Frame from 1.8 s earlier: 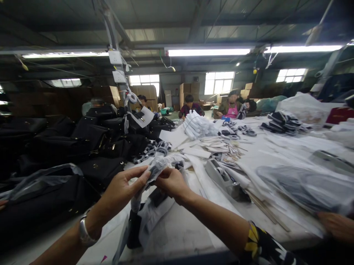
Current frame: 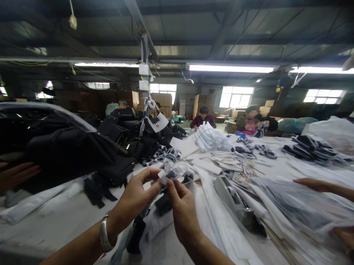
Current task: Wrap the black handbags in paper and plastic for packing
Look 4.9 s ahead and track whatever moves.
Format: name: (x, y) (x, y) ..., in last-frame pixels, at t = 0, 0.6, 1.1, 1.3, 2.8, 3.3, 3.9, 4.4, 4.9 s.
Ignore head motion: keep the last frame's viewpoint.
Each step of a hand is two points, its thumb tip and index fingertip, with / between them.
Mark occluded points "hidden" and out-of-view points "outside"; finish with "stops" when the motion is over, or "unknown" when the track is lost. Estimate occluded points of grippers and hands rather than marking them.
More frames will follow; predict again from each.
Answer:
black handbag with wrapped strap: (157, 212) (159, 216) (158, 221) (159, 221) hidden hidden (169, 206) (156, 209) (157, 214)
left hand: (166, 180)/(164, 173) (162, 178)/(163, 185) (165, 186)/(165, 182) (161, 182)/(164, 178) unknown
right hand: (170, 182)/(164, 178) (172, 181)/(164, 182) (171, 182)/(166, 183) (170, 182)/(166, 182) (231, 189)/(230, 190) (249, 195)/(246, 199) (246, 213)/(253, 223) (247, 220)/(252, 230) (169, 184)/(171, 193)

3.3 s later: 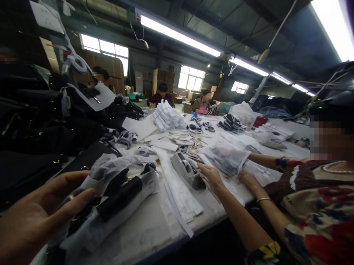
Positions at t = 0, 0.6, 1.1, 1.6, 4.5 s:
black handbag with wrapped strap: hidden (109, 212) (78, 233) (78, 240) (113, 199)
right hand: (198, 164)/(195, 168) (195, 179)/(199, 184) (195, 184)/(198, 190) (97, 191)/(105, 200) (171, 141)/(172, 146)

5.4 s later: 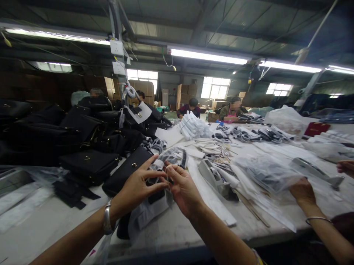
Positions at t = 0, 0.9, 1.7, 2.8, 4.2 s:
black handbag with wrapped strap: (147, 205) (151, 202) (150, 196) (144, 200) (139, 198)
small translucent wrapping strip: (169, 196) (169, 190) (172, 202) (146, 205) (128, 206)
left hand: (167, 184)/(166, 178) (167, 178)/(165, 178) (152, 162)/(156, 160) (140, 188)/(145, 189) (120, 192)/(123, 180)
right hand: (171, 168)/(169, 169) (174, 180)/(169, 179) (170, 187)/(167, 189) (144, 187)/(140, 185) (134, 206)/(133, 205)

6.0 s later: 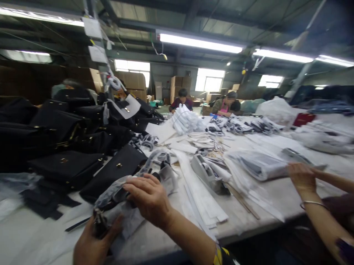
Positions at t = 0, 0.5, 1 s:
black handbag with wrapped strap: (130, 202) (177, 165) (250, 125)
right hand: (133, 196)/(122, 188) (210, 180)/(199, 168) (248, 124)/(248, 124)

